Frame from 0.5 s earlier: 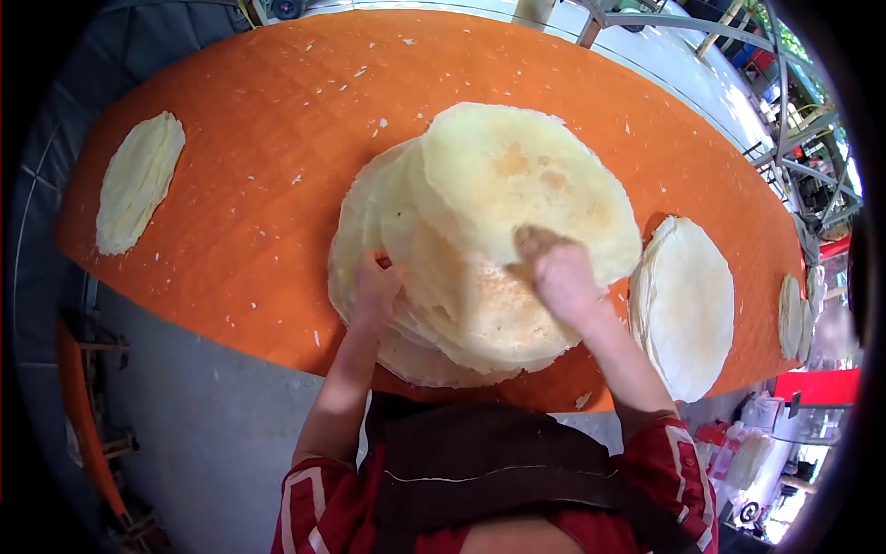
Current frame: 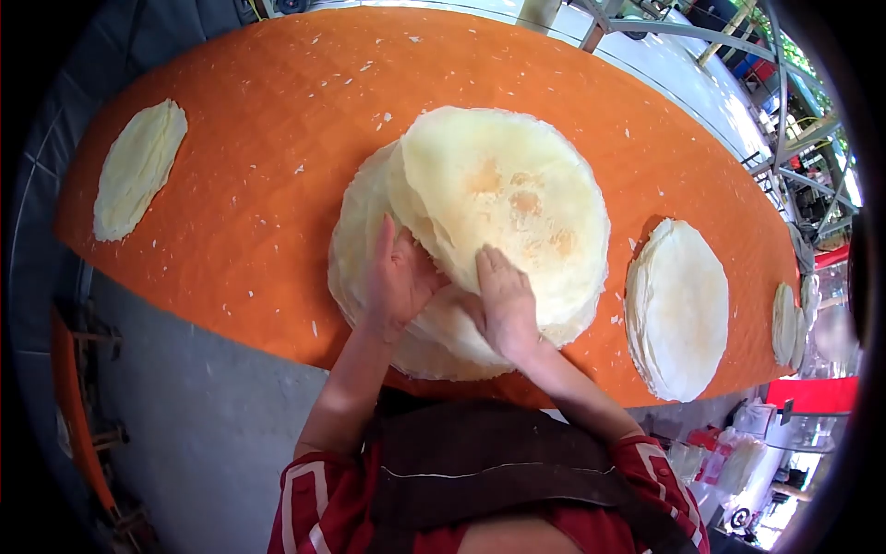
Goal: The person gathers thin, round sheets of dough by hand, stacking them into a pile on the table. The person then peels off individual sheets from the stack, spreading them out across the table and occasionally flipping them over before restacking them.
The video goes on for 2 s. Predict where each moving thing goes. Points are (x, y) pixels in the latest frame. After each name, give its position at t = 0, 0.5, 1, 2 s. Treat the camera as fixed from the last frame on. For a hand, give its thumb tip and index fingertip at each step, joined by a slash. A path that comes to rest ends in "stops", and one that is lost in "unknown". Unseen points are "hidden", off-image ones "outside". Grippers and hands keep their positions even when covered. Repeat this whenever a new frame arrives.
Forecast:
bunch of thin round dough sheets: (504, 211) (535, 185) (514, 228) (506, 242)
left hand: (389, 219)/(440, 209) (419, 280)/(420, 271) (464, 336)/(481, 275) (377, 270)/(439, 262)
right hand: (471, 298)/(485, 259) (567, 266)/(551, 247) (505, 325)/(519, 294) (500, 353)/(503, 314)

